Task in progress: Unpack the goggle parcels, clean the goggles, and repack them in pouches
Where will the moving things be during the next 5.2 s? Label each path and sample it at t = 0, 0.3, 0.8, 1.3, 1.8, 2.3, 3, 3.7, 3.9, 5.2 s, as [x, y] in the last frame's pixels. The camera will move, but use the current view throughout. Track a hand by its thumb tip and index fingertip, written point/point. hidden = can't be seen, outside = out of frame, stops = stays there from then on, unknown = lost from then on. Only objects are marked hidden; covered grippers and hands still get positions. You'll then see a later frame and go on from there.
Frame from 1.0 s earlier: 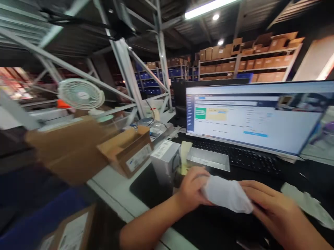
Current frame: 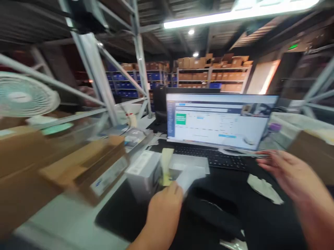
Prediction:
clear safety goggles: [241, 153] [242, 165] [232, 172] [234, 150] [246, 168] [242, 175] [235, 162] [229, 159] [228, 156] [238, 162]
white cleaning cloth: [265, 189] [265, 189] [265, 189] [265, 189] [265, 189] [265, 189] [273, 190] [275, 192] [282, 177] [253, 182]
left hand: [179, 189]/[186, 188] [180, 200]/[182, 203] [214, 174]/[212, 156] [221, 149]/[214, 149] [221, 183]/[220, 152] [231, 196]/[236, 171] [226, 177]/[229, 172] [224, 172]/[224, 166] [221, 169]/[224, 165] [228, 179]/[236, 178]
right hand: [286, 159]/[281, 160] [264, 162]/[255, 159] [259, 164]/[248, 162] [263, 160]/[255, 165] [278, 169]/[275, 174] [268, 171]/[262, 172] [276, 190]/[278, 188] [269, 177]/[272, 180] [276, 160]/[285, 169] [261, 171]/[265, 175]

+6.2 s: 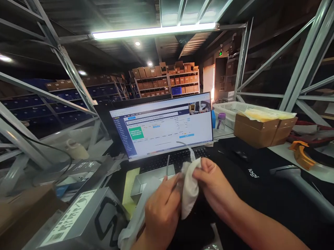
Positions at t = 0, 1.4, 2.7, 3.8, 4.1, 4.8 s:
clear safety goggles: [181, 170] [183, 177] [185, 195] [178, 204] [179, 203] [187, 206]
white cleaning cloth: [189, 186] [196, 185] [206, 184] [189, 218] [188, 219] [198, 219]
left hand: [174, 190]/[182, 190] [162, 190]/[172, 190] [165, 199]/[169, 203] [169, 204]/[168, 207] [167, 205]/[167, 208] [181, 208]/[175, 212]
right hand: [190, 174]/[207, 176] [200, 177]/[209, 171] [205, 164]/[221, 170] [189, 207]/[203, 212] [190, 214]/[198, 202] [196, 215]/[213, 201]

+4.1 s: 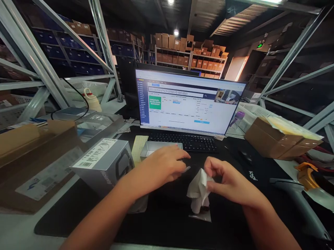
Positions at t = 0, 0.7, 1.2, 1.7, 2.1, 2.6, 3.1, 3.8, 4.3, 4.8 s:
clear safety goggles: [190, 175] [198, 180] [201, 180] [204, 179] [195, 176] [195, 175] [201, 170] [201, 177] [204, 179] [204, 179]
white cleaning cloth: [199, 190] [208, 193] [210, 192] [215, 194] [200, 179] [198, 180] [219, 160] [214, 186] [217, 193] [213, 193]
left hand: [178, 173]/[179, 175] [191, 180]/[185, 181] [192, 177]/[188, 180] [190, 175]/[186, 177] [187, 171]/[185, 178] [187, 169]/[185, 176] [189, 169]/[187, 172] [190, 175]/[188, 177] [192, 177]/[190, 180] [190, 172]/[190, 177]
right hand: [203, 187]/[213, 180] [207, 189]/[226, 183] [212, 191]/[231, 181] [221, 190]/[237, 179] [199, 178]/[214, 178] [196, 178]/[212, 176] [230, 155]/[242, 155] [213, 181]/[229, 179] [219, 191]/[235, 182] [219, 188]/[232, 175]

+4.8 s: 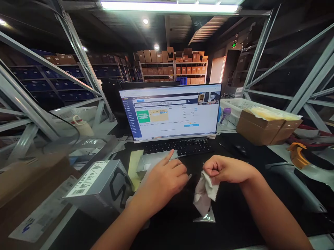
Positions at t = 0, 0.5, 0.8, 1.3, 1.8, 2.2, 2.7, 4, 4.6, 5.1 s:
clear safety goggles: [195, 181] [196, 178] [189, 179] [190, 160] [175, 155] [181, 157] [189, 154] [188, 156] [183, 153] [190, 159]
white cleaning cloth: [205, 192] [208, 186] [193, 185] [211, 143] [185, 161] [186, 168] [201, 157] [198, 157] [189, 166] [198, 163]
left hand: [183, 177]/[184, 181] [184, 178]/[181, 183] [182, 175]/[184, 180] [180, 170]/[178, 169] [171, 159]/[171, 159] [183, 172]/[181, 167] [188, 174]/[194, 168] [184, 174]/[190, 168] [182, 172]/[186, 163] [183, 171]/[187, 166]
right hand: [209, 186]/[219, 171] [212, 182]/[225, 168] [192, 183]/[204, 178] [221, 137]/[236, 143] [195, 155]/[206, 165] [180, 173]/[198, 184] [205, 153]/[216, 160] [199, 157]/[209, 162] [189, 168]/[206, 170] [200, 157]/[214, 161]

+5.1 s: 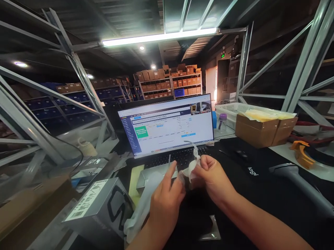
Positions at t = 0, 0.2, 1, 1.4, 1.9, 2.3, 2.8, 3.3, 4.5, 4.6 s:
clear safety goggles: [184, 170] [181, 168] [179, 172] [180, 177] [181, 179] [186, 187] [189, 199] [189, 199] [174, 166] [171, 166]
white cleaning cloth: [190, 173] [187, 176] [197, 176] [187, 195] [192, 194] [196, 206] [210, 208] [209, 208] [210, 148] [196, 159]
left hand: [178, 183]/[182, 178] [179, 182]/[180, 174] [166, 179]/[172, 161] [176, 183]/[185, 175] [177, 182]/[181, 171] [179, 186]/[185, 175] [177, 188]/[182, 177] [178, 188]/[183, 178] [160, 174]/[162, 164] [161, 173]/[162, 163]
right hand: [190, 167]/[207, 170] [184, 178]/[200, 180] [198, 176]/[209, 177] [199, 190]/[195, 202] [188, 185]/[191, 179] [195, 193]/[199, 202] [204, 205]/[221, 192] [203, 207]/[219, 193] [214, 132]/[215, 136] [202, 141]/[201, 142]

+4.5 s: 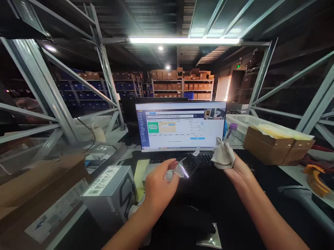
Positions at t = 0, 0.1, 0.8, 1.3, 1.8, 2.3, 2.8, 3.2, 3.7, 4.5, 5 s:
clear safety goggles: [187, 165] [184, 165] [193, 168] [193, 166] [193, 168] [192, 169] [193, 169] [193, 167] [193, 167] [196, 178] [201, 187]
white cleaning cloth: [223, 154] [208, 162] [205, 179] [191, 180] [191, 178] [199, 174] [203, 173] [200, 178] [192, 183] [235, 154] [213, 160]
left hand: [173, 171]/[175, 161] [173, 170]/[175, 161] [187, 180]/[190, 167] [182, 178]/[185, 164] [179, 180]/[183, 164] [182, 178]/[184, 163] [185, 178]/[188, 164] [184, 179]/[187, 163] [184, 178]/[186, 162] [178, 178]/[190, 167] [186, 182]/[196, 170]
right hand: [230, 140]/[229, 143] [218, 146]/[215, 147] [206, 165]/[219, 175] [194, 174]/[208, 185] [194, 178]/[206, 194] [202, 167]/[215, 182] [207, 161]/[218, 173] [203, 167]/[216, 178] [194, 177]/[211, 187] [238, 146]/[247, 147] [215, 164]/[219, 165]

